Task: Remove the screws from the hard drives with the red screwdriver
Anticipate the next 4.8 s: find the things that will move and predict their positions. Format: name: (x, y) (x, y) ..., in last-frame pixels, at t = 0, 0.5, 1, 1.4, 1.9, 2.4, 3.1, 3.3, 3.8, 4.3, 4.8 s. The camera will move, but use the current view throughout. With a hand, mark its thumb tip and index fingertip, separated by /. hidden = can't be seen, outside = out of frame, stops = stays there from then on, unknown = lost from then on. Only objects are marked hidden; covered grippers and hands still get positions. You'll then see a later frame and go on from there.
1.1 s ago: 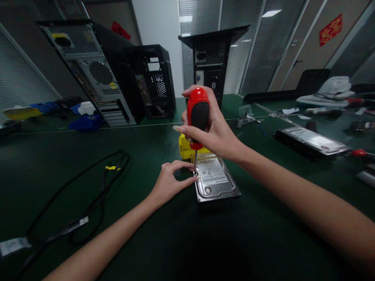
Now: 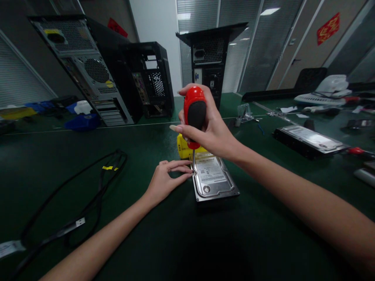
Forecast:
left hand: (192, 173)/(192, 163) (191, 173)/(191, 163) (186, 165)/(187, 161) (190, 172)/(190, 163) (190, 174)/(190, 163) (192, 174)/(190, 164) (191, 173)/(191, 166) (191, 173)/(191, 166) (191, 172)/(191, 166) (191, 172)/(191, 165) (193, 176)/(192, 173)
right hand: (175, 129)/(180, 94) (174, 130)/(179, 94) (175, 130)/(179, 94) (176, 126)/(178, 96) (182, 113)/(176, 94) (180, 113)/(176, 95) (183, 112)/(178, 93) (183, 111)/(179, 93) (182, 113)/(178, 94) (180, 116)/(179, 96) (178, 120)/(184, 96)

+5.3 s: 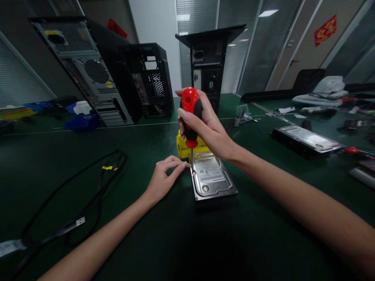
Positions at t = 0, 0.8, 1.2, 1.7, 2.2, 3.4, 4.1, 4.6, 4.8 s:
red and black screwdriver: (191, 122) (187, 122) (188, 122) (191, 121) (190, 121) (193, 120) (186, 123) stops
left hand: (187, 166)/(190, 168) (191, 173)/(193, 172) (190, 172)/(193, 172) (189, 173)/(192, 172) (189, 173)/(192, 172) (186, 166)/(190, 164) (188, 166)/(191, 162) (195, 172)/(192, 160) (196, 173)/(192, 162)
right hand: (181, 116)/(178, 93) (173, 119)/(173, 94) (175, 119)/(175, 93) (177, 116)/(179, 93) (176, 117)/(178, 93) (173, 121)/(183, 96) (176, 114)/(174, 98) (168, 121)/(173, 98) (168, 121)/(172, 99)

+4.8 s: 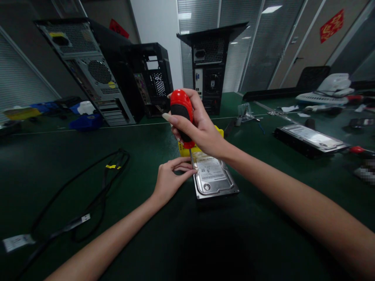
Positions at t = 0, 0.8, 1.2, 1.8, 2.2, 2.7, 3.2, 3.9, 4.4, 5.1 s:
right hand: (170, 120)/(173, 98) (171, 119)/(173, 97) (169, 120)/(174, 98) (173, 113)/(171, 97) (177, 111)/(176, 96) (176, 112)/(176, 96) (176, 114)/(175, 95) (176, 113)/(176, 96) (175, 114)/(176, 95) (179, 109)/(171, 93)

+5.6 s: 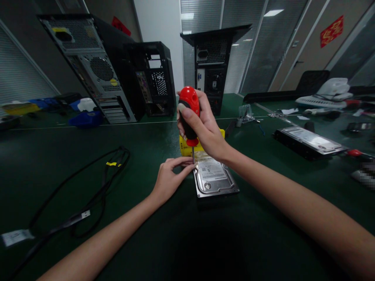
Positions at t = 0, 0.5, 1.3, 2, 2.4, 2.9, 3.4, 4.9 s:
red and black screwdriver: (190, 120) (191, 121) (191, 122) (192, 122) (197, 121) (197, 121) (197, 121) (203, 122)
left hand: (195, 165)/(195, 161) (196, 167)/(195, 163) (201, 175)/(197, 166) stops
right hand: (181, 111)/(181, 97) (176, 117)/(182, 90) (186, 104)/(174, 86) (193, 94)/(175, 89) (186, 106)/(191, 95) (194, 96)/(188, 98) (198, 90)/(183, 95) (188, 91)/(197, 97)

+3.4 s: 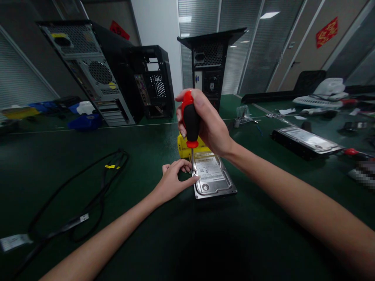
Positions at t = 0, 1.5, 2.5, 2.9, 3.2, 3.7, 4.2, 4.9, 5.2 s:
red and black screwdriver: (192, 123) (198, 125) (201, 123) (201, 124) (200, 123) (199, 124) (197, 125) (195, 123) (200, 122)
left hand: (200, 178)/(192, 171) (199, 178)/(193, 170) (199, 177)/(192, 171) (199, 178)/(192, 171) (199, 178)/(192, 172) (198, 176)/(193, 172) (195, 172)/(193, 172) (194, 172)/(193, 171) (188, 163)/(191, 166)
right hand: (192, 94)/(178, 99) (181, 96)/(191, 101) (188, 94)/(196, 99) (188, 93)/(196, 100) (188, 92)/(196, 100) (187, 92)/(193, 100) (180, 94)/(189, 101) (177, 94)/(187, 100) (189, 92)/(194, 98)

